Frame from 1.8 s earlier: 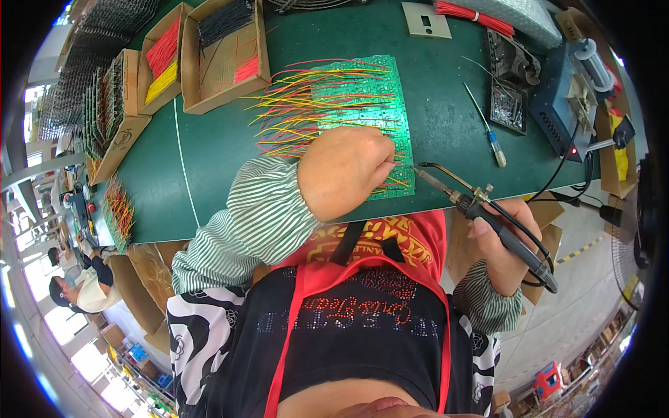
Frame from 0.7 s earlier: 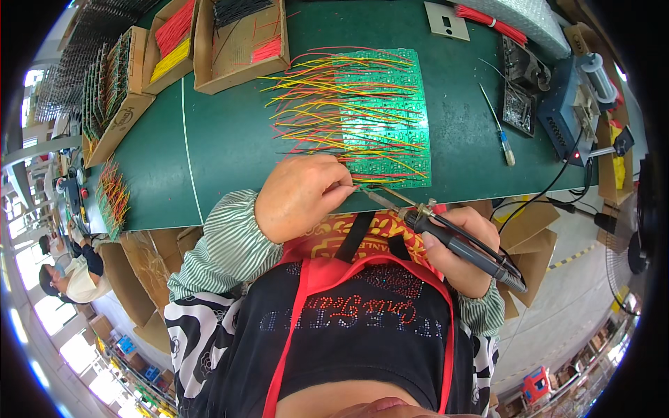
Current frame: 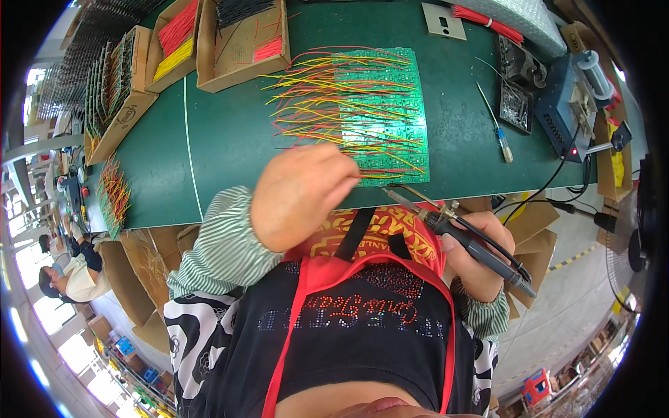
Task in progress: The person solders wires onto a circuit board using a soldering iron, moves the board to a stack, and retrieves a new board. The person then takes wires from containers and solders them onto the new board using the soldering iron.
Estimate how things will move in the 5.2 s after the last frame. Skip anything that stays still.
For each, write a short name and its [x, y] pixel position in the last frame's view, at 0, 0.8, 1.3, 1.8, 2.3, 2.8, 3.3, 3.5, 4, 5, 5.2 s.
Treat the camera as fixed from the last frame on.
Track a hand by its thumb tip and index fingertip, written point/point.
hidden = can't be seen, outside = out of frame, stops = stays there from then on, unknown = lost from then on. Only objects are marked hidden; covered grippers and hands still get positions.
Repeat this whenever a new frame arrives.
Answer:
grey soldering iron with solder feed tube: [456, 234] [455, 231] [454, 228] [462, 228] [468, 232] [472, 230] [471, 228] [470, 228] [478, 226] [492, 204] [491, 206]
left hand: [354, 183]/[349, 175] [366, 186]/[358, 180] [366, 185]/[358, 181] [367, 185]/[359, 179] [333, 168]/[329, 162] [387, 183]/[384, 176] [389, 183]/[384, 176] [389, 185]/[384, 178] [387, 183]/[383, 176] [271, 42]/[265, 44] [266, 38]/[259, 39]

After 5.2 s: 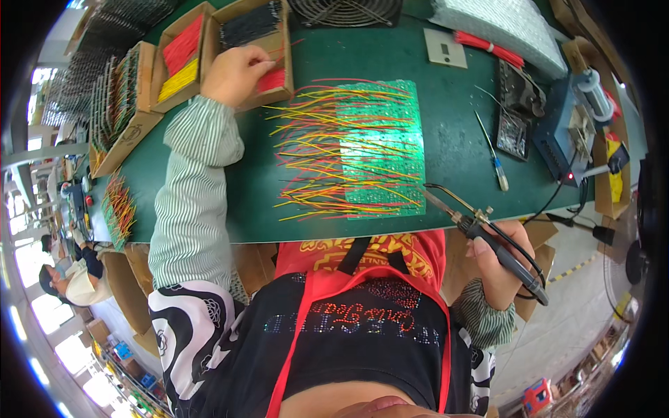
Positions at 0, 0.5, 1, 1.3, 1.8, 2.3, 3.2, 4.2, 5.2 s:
grey soldering iron with solder feed tube: [484, 236] [483, 258] [479, 257] [476, 257] [489, 252] [505, 241] [507, 240] [499, 213] [490, 203]
green circuit board with dense red and yellow wires: [377, 148] [377, 148] [377, 148] [377, 148] [377, 148] [379, 150] [340, 160] [111, 226] [109, 201]
short red wire: [274, 62] [335, 122] [409, 211] [407, 211] [408, 212] hidden hidden hidden hidden
left hand: [270, 64]/[264, 64] [371, 187]/[372, 179] [400, 213]/[397, 207] [398, 215]/[397, 208] [399, 215]/[398, 207] [359, 85]/[350, 70] [258, 99]/[264, 84] [114, 255]/[115, 249] [178, 96]/[176, 93]
right hand: [475, 242]/[485, 233] [474, 265]/[485, 254] unknown

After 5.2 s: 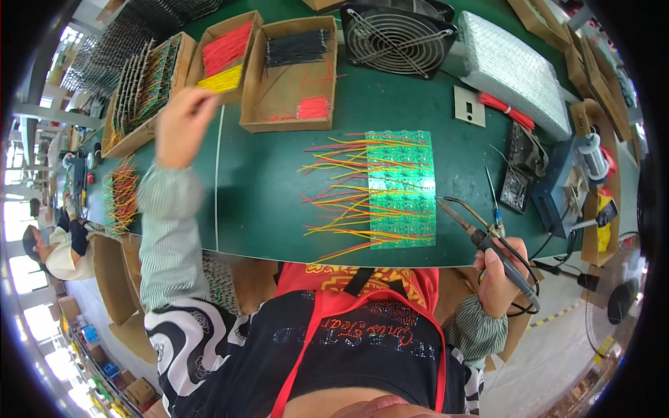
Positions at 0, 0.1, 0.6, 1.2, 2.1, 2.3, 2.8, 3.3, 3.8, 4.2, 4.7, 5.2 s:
grey soldering iron with solder feed tube: [489, 247] [490, 244] [490, 234] [488, 235] [493, 242] [491, 240] [488, 229] [458, 180] [466, 188] [459, 196] [444, 185] [444, 183]
bunch of black wires: hidden hidden [300, 41] [301, 42] hidden hidden [304, 74] [337, 106] [368, 140] [362, 139] [352, 144] [354, 144]
left hand: [213, 101]/[210, 97] [263, 82]/[257, 78] [288, 52]/[289, 44] [288, 42]/[288, 35] [262, 67]/[261, 68] [253, 69]/[252, 72] [305, 84]/[308, 82] [403, 230]/[410, 221] [368, 153]/[365, 145] [358, 148]/[352, 141] stops
right hand: [488, 251]/[496, 242] [488, 248]/[495, 240] [485, 237]/[492, 229] [485, 238]/[490, 230] [493, 245]/[498, 239] [488, 244]/[494, 236] [485, 232]/[491, 224] [454, 186]/[460, 167] [459, 194]/[470, 179] [450, 199]/[459, 189] [430, 184]/[438, 178] [430, 184]/[438, 177]

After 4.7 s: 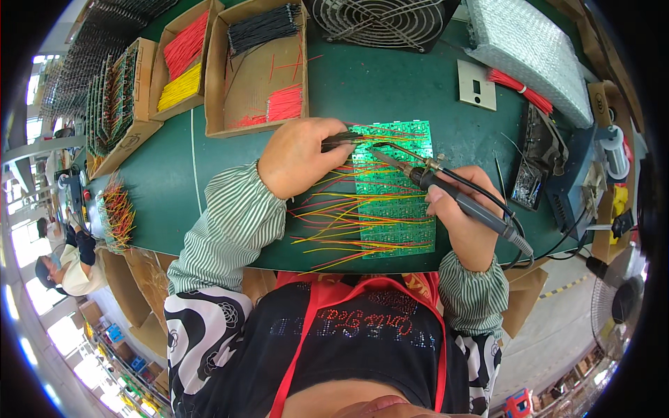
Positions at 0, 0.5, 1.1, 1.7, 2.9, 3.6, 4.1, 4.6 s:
grey soldering iron with solder feed tube: [447, 190] [448, 188] [478, 202] [481, 221] [474, 210] [486, 216] [479, 208] [494, 217]
bunch of black wires: [341, 139] [343, 139] [310, 109] [366, 137] hidden [398, 156] [396, 153] [392, 153]
left hand: [347, 149]/[340, 137] [348, 151]/[339, 140] [322, 131]/[314, 123] [372, 148]/[362, 136] unknown
right hand: [431, 191]/[441, 181] [431, 189]/[441, 180] [466, 205]/[474, 193] [474, 224]/[480, 213] [464, 213]/[471, 203] [478, 216]/[485, 208] [471, 211]/[477, 201] [485, 218]/[491, 208]

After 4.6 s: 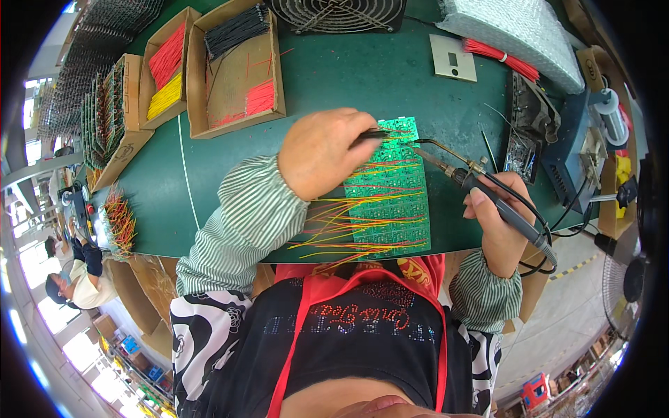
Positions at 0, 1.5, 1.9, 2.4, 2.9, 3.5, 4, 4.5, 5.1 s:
grey soldering iron with solder feed tube: [484, 192] [490, 198] [459, 224] [437, 215] [446, 215] [437, 213] [450, 216] [458, 221] [455, 216]
bunch of black wires: [369, 135] [390, 133] [342, 183] [332, 174] [334, 174] [333, 173] [334, 172] [347, 173] [355, 169]
left hand: [371, 139]/[362, 131] [385, 139]/[377, 129] [341, 185]/[336, 176] [341, 181]/[332, 170] [340, 180]/[333, 171] [341, 182]/[331, 171] [340, 181]/[334, 171] [348, 174]/[340, 167] [361, 177]/[352, 169]
right hand: [474, 193]/[481, 183] [482, 200]/[489, 190] [449, 228]/[460, 215] [422, 219]/[432, 207] [432, 220]/[442, 207] [422, 217]/[431, 205] [436, 223]/[446, 208] [446, 224]/[454, 212] [440, 219]/[450, 208]

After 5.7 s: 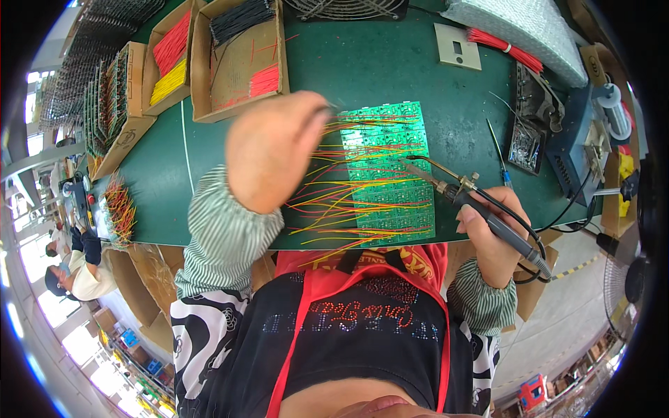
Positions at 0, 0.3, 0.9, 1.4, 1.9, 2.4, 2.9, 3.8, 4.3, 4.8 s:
grey soldering iron with solder feed tube: [476, 207] [477, 204] [479, 202] [492, 207] [488, 201] [496, 207] [477, 234] [442, 227] [453, 233] [463, 233]
bunch of black wires: [322, 110] [379, 148] [381, 149] [347, 102] [380, 125] [407, 146] [334, 152] [344, 186] [322, 173] [362, 183]
left hand: [332, 125]/[325, 117] [383, 157]/[374, 146] [385, 157]/[375, 146] [352, 118]/[342, 110] unknown
right hand: [464, 210]/[474, 199] [467, 207]/[475, 197] [469, 206]/[477, 195] [482, 210]/[489, 199] [481, 203]/[489, 194] [489, 212]/[496, 201] [469, 240]/[480, 228] [428, 231]/[438, 219] [441, 237]/[451, 225] [450, 236]/[460, 224]

